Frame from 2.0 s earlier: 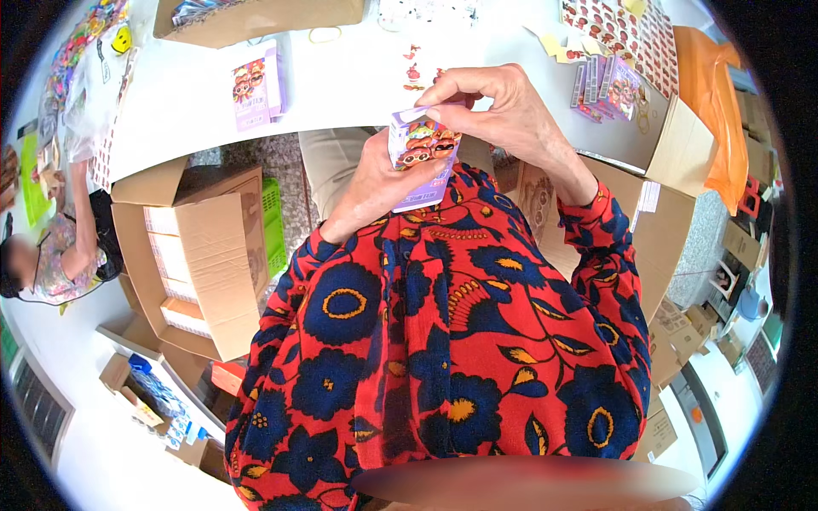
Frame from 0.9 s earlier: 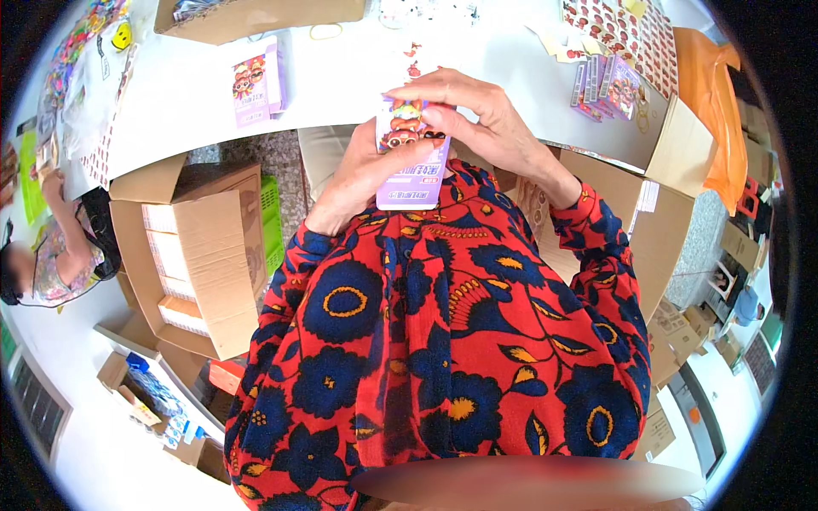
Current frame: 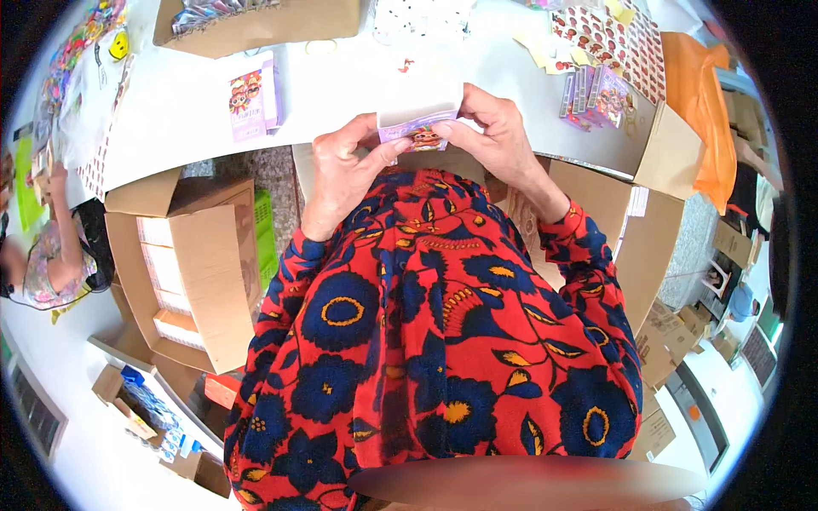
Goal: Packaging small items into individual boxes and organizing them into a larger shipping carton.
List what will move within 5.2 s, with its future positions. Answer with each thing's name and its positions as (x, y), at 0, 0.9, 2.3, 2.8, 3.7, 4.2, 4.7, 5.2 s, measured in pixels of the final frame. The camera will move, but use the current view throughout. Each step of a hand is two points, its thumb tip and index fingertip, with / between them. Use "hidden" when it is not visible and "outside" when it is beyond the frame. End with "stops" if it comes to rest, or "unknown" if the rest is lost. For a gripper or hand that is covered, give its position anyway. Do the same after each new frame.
purple cartoon-printed box: (417, 128) (341, 118) (330, 113) (351, 97) (351, 87) (358, 92) (326, 95) (342, 107)
pink foil card packet: hidden hidden hidden outside outside (337, 58) (316, 77) (335, 89)
left hand: (403, 146)/(393, 119) (344, 138)/(334, 116) (328, 132)/(317, 110) (346, 117)/(337, 96) (343, 109)/(333, 87) (349, 110)/(338, 88) (325, 116)/(309, 88) (337, 125)/(325, 102)
right hand: (437, 136)/(424, 109) (443, 64)/(431, 49) outside unknown

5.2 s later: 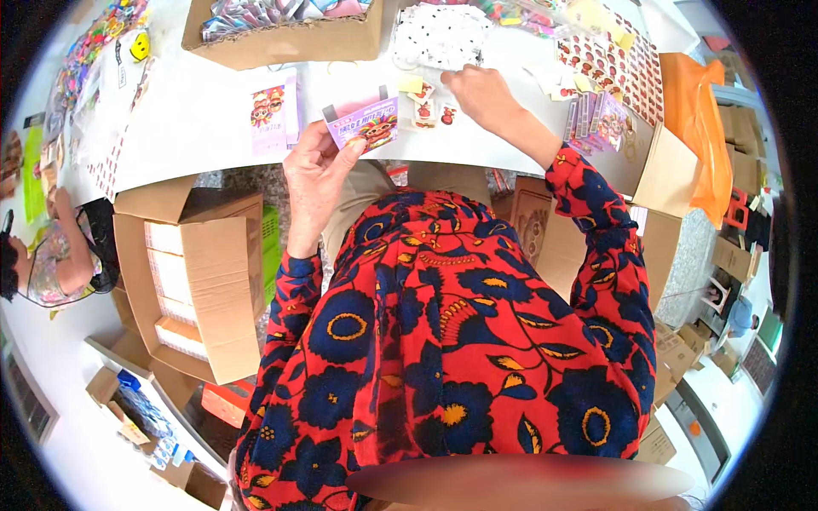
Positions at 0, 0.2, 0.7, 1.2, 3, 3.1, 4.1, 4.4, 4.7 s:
purple cartoon-printed box: (363, 125) (380, 128) (412, 133) (406, 143) (423, 125) (425, 123) (434, 106) stops
pink foil card packet: (357, 107) (376, 108) (410, 118) (406, 127) (423, 104) (425, 101) (433, 84) (438, 83) hidden
small red cartoon sticker: (450, 79) (459, 64) hidden hidden hidden hidden hidden hidden hidden
tiny clear accessory bag: hidden hidden hidden hidden (475, 20) (477, 18) (455, 52) (445, 70) (445, 74)
left hand: (358, 142)/(347, 119) (374, 146)/(365, 124) (405, 151)/(399, 134) (396, 159)/(389, 140) (414, 136)/(408, 121) (414, 137)/(408, 122) (419, 120)/(413, 107) (427, 123)/(420, 106) (426, 124)/(421, 108)
right hand: (460, 88)/(454, 84) (463, 65)/(455, 55) (429, 110)/(412, 97) (454, 54)/(451, 37) (482, 26)/(484, 23) (482, 25)/(485, 22) (473, 51)/(463, 40) (467, 67)/(462, 59) (467, 64)/(459, 57)

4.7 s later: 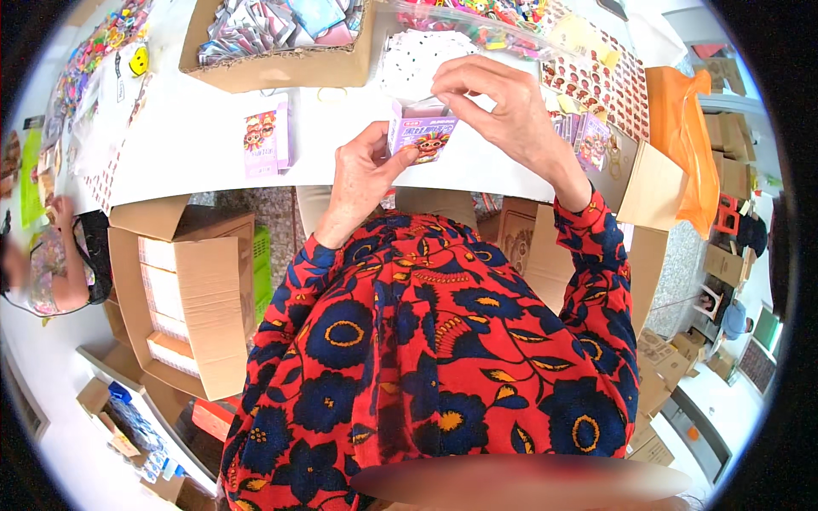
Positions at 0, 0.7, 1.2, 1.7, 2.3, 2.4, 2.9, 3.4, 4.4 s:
purple cartoon-printed box: (423, 135) (401, 148) (387, 126) (390, 124) (390, 129) (393, 128) (393, 128) (387, 121) (407, 129)
green plastic keychain: hidden hidden hidden hidden hidden outside outside outside (433, 73)
left hand: (411, 151)/(407, 135) (401, 164)/(400, 141) (385, 148)/(380, 123) (387, 144)/(383, 122) (385, 150)/(381, 125) (386, 151)/(384, 126) (384, 151)/(381, 127) (383, 143)/(376, 129) (401, 148)/(394, 126)
right hand: (449, 93)/(441, 86) (466, 24)/(460, 18) outside outside outside outside outside outside (428, 77)/(416, 66)

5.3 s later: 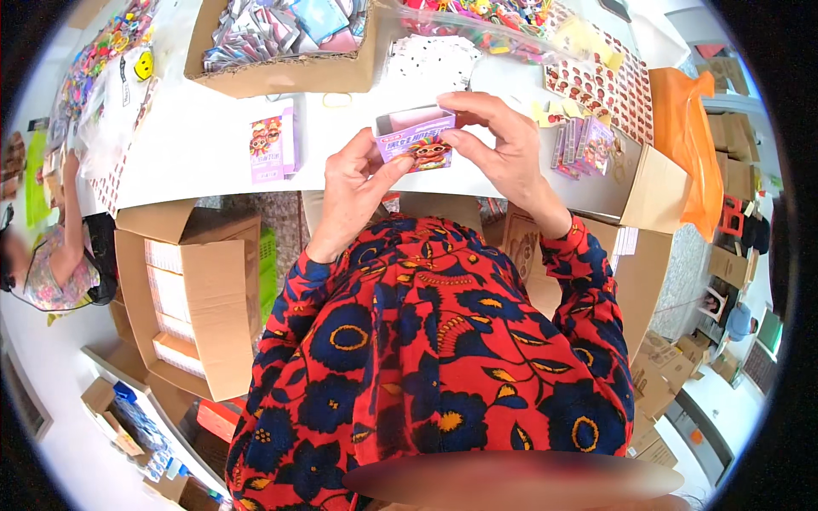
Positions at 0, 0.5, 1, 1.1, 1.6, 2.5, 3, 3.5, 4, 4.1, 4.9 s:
purple cartoon-printed box: (415, 141) (415, 157) (412, 197) (411, 210) (408, 240) (408, 242) (407, 239) (407, 239) (408, 242) (408, 244) (411, 249)
left hand: (404, 162)/(396, 134) (406, 177)/(380, 116) (393, 200)/(391, 164) (392, 211)/(392, 181) (390, 240)/(390, 207) (388, 236)/(391, 213) (388, 224)/(393, 214) (394, 223)/(396, 213) (395, 221)/(395, 218) (395, 222)/(395, 219) (397, 246)/(401, 223)
right hand: (446, 138)/(443, 103) (445, 147)/(437, 121) (439, 180)/(428, 140) (435, 195)/(420, 157) (426, 231)/(411, 214) (431, 212)/(416, 212) (433, 218)/(417, 209) (429, 222)/(415, 211) (427, 222)/(417, 219) (427, 223)/(417, 221) (427, 243)/(415, 220)

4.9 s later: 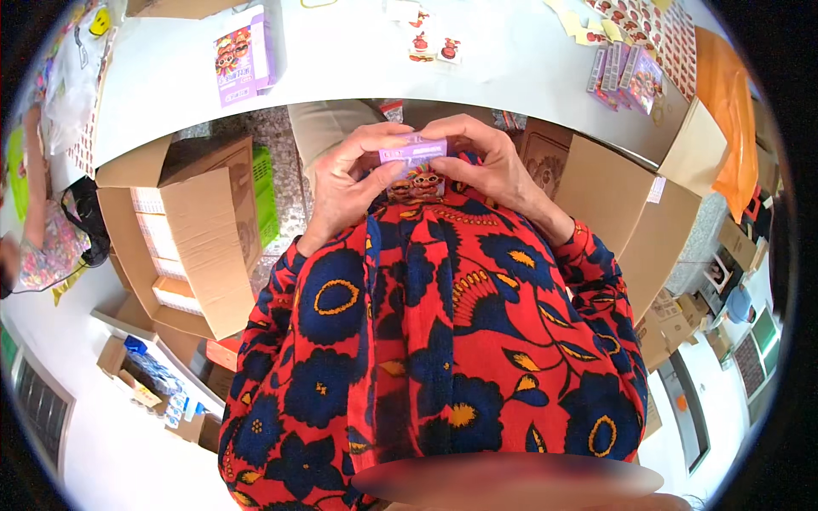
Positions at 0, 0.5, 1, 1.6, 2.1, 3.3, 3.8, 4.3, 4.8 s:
purple cartoon-printed box: (414, 171) (575, 91) (617, 68) (650, 81) stops
purple cartoon-printed box: (239, 61) (239, 61) (239, 61) (247, 50) (240, 46) (393, 78) (409, 70) (413, 103) (415, 126)
left hand: (396, 167)/(401, 140) (459, 109)/(464, 58) (524, 108)/(536, 70) (277, 51)/(210, 43) (276, 57)/(198, 49) (429, 93)/(408, 48) (415, 84)/(383, 25) (398, 95)/(369, 51) (415, 121)/(383, 72)
right hand: (434, 164)/(419, 136) (581, 88)/(597, 54) (639, 65)/(645, 55) (541, 52)/(533, 27) (430, 53)/(411, 30) (430, 65)/(413, 13) (443, 52)/(434, 22) (445, 69)/(437, 51) (440, 100)/(437, 83)

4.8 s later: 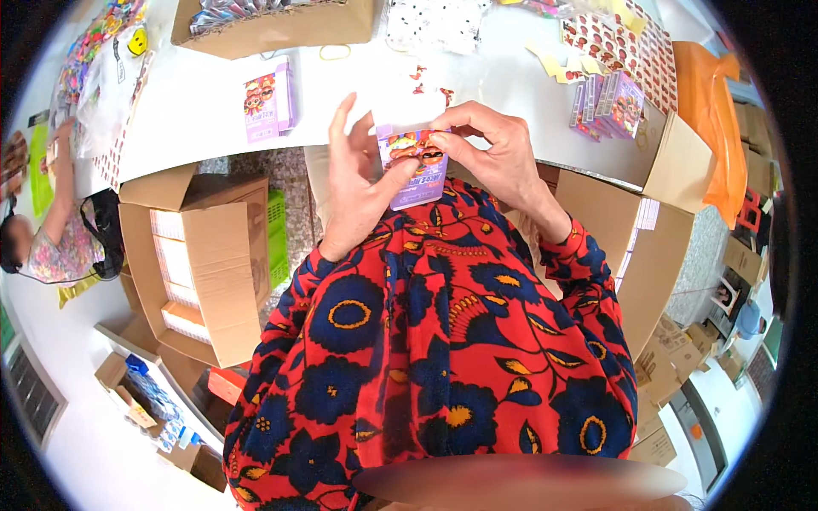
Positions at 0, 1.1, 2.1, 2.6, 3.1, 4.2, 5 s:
purple cartoon-printed box: (414, 164) (423, 172) (415, 178) (431, 144) (380, 142) (342, 117) (370, 121)
left hand: (414, 159)/(388, 116) (439, 187)/(442, 159) (430, 185)/(435, 161) (401, 144)/(394, 108) (388, 157)/(389, 131) (364, 138)/(355, 118) (384, 140)/(375, 122)
right hand: (435, 141)/(433, 126) (443, 147)/(419, 136) (445, 157)/(417, 135) (456, 112)/(437, 98) (442, 76)/(431, 77) (462, 27)/(463, 20) (445, 21)/(447, 19)

